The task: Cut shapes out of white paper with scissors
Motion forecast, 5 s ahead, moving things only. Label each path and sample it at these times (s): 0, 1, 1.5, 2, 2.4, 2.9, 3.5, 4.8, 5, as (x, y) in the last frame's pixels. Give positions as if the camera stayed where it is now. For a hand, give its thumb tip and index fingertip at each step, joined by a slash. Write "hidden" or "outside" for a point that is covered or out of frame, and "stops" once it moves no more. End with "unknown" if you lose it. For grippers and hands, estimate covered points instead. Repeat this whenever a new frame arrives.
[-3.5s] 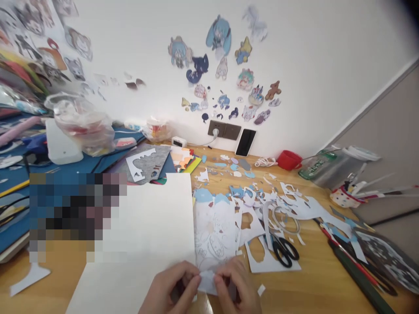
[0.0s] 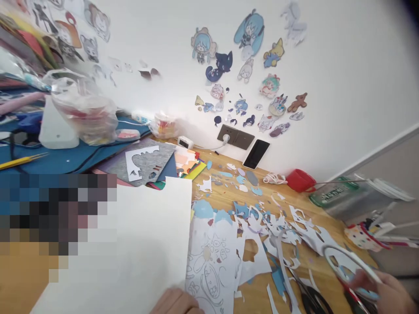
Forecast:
white tape roll: hidden hidden hidden hidden hidden (283, 306) outside stops

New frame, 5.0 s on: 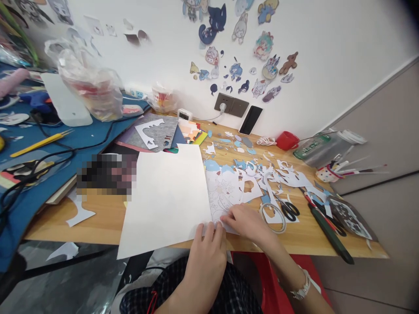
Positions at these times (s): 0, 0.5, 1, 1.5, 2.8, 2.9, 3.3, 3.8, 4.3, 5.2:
small white oval paper template: hidden (228, 218) (225, 224) (231, 231) (237, 244) (237, 244) (236, 246) (237, 249) stops
left hand: (221, 244)/(224, 227) (221, 246)/(224, 229) (221, 235)/(224, 226) (229, 234)/(229, 243) (235, 253)/(238, 266) (235, 253)/(238, 264) (235, 254)/(237, 265) (235, 257)/(238, 268) (236, 258)/(237, 271) (233, 256)/(229, 269)
right hand: (223, 215)/(235, 226) (232, 226)/(231, 218) (230, 219)/(230, 220) (237, 235)/(238, 233) (246, 255)/(242, 258) (246, 256)/(241, 258) (246, 254)/(239, 257) (247, 258)/(241, 262) (249, 257)/(240, 266) (246, 258)/(244, 266)

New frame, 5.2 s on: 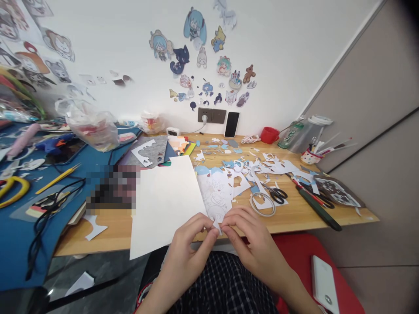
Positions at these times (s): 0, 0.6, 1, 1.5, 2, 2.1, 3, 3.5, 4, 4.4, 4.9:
large white paper sheet: (168, 204) (168, 204) (168, 204) (168, 204) (168, 204) (168, 204) (168, 204) (168, 204) (161, 188) (159, 153) (135, 168)
small white oval paper template: (218, 227) (221, 223) (219, 236) (188, 163) (184, 159) (184, 159) (183, 161) (181, 154) (178, 143) (204, 121) (206, 198)
left hand: (215, 229)/(214, 239) (214, 226)/(214, 236) (225, 233)/(223, 242) (192, 182)/(194, 175) (198, 184)/(197, 177) (197, 184)/(197, 177) (197, 183)/(196, 177) (194, 180)/(193, 174) (198, 190)/(205, 186) (209, 210)/(218, 208) (186, 183)/(186, 181)
right hand: (225, 228)/(223, 234) (250, 204)/(243, 199) (220, 232)/(217, 230) (185, 155)/(187, 157) (175, 132)/(179, 139) (176, 142)/(181, 149) (178, 149)/(181, 152) unknown

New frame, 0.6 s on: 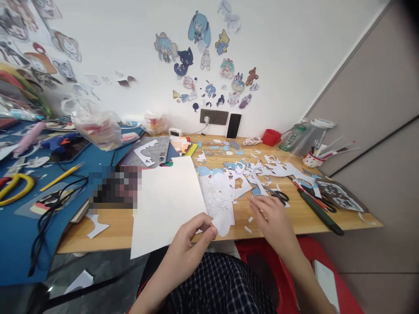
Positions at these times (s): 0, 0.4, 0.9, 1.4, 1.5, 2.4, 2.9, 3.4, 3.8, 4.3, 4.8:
large white paper sheet: (169, 204) (169, 204) (169, 204) (169, 204) (169, 204) (169, 204) (169, 204) (163, 188) (162, 153) (137, 167) (99, 164)
small white oval paper template: (222, 224) (220, 237) (189, 164) (186, 159) (186, 160) (185, 162) (183, 154) (181, 143) (207, 122) (207, 199) (197, 204)
left hand: (215, 227)/(215, 237) (227, 234)/(224, 244) (194, 183)/(196, 176) (199, 185)/(198, 178) (199, 184)/(198, 177) (199, 184)/(197, 177) (195, 180)/(194, 174) (200, 191)/(207, 187) (210, 211)/(219, 209) (188, 184)/(187, 182) (177, 188)/(178, 196)
right hand: (251, 206)/(245, 201) (221, 233)/(219, 231) (187, 155)/(189, 157) (178, 132)/(181, 140) (178, 142)/(183, 149) (180, 149)/(183, 153) unknown

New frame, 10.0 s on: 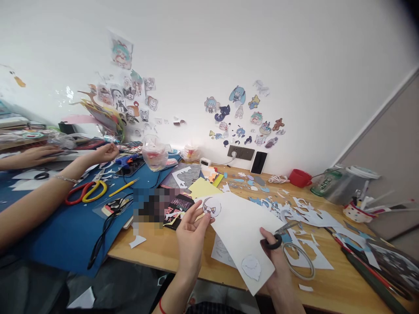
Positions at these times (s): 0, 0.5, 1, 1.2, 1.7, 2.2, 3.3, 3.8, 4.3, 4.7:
large white paper sheet: (245, 234) (239, 239) (232, 239) stops
black-handled scissors: (276, 236) (274, 231) (277, 229) (242, 243) (223, 253) (226, 250) (234, 239) (233, 239) (233, 239) (268, 228)
small white oval paper template: (251, 267) (246, 281) (238, 291) stops
round cartoon face cutout: (211, 207) (206, 207) (202, 207) (201, 210) (208, 213) (210, 213) (199, 209) (122, 183) (116, 195) hidden
left hand: (208, 211)/(200, 201) (206, 213)/(200, 213) (203, 212)/(200, 210) (202, 213)/(199, 208) (208, 216)/(207, 218) (209, 217)/(208, 218) (196, 212)/(195, 220) (120, 186)/(125, 186) unknown
right hand: (259, 229)/(257, 228) (256, 228)/(262, 227) (267, 229)/(269, 230) (234, 243)/(234, 251) (213, 254)/(210, 273) (219, 254)/(219, 264) (228, 238)/(221, 247) (228, 239)/(222, 247) (226, 239)/(222, 247) (257, 227)/(251, 232)

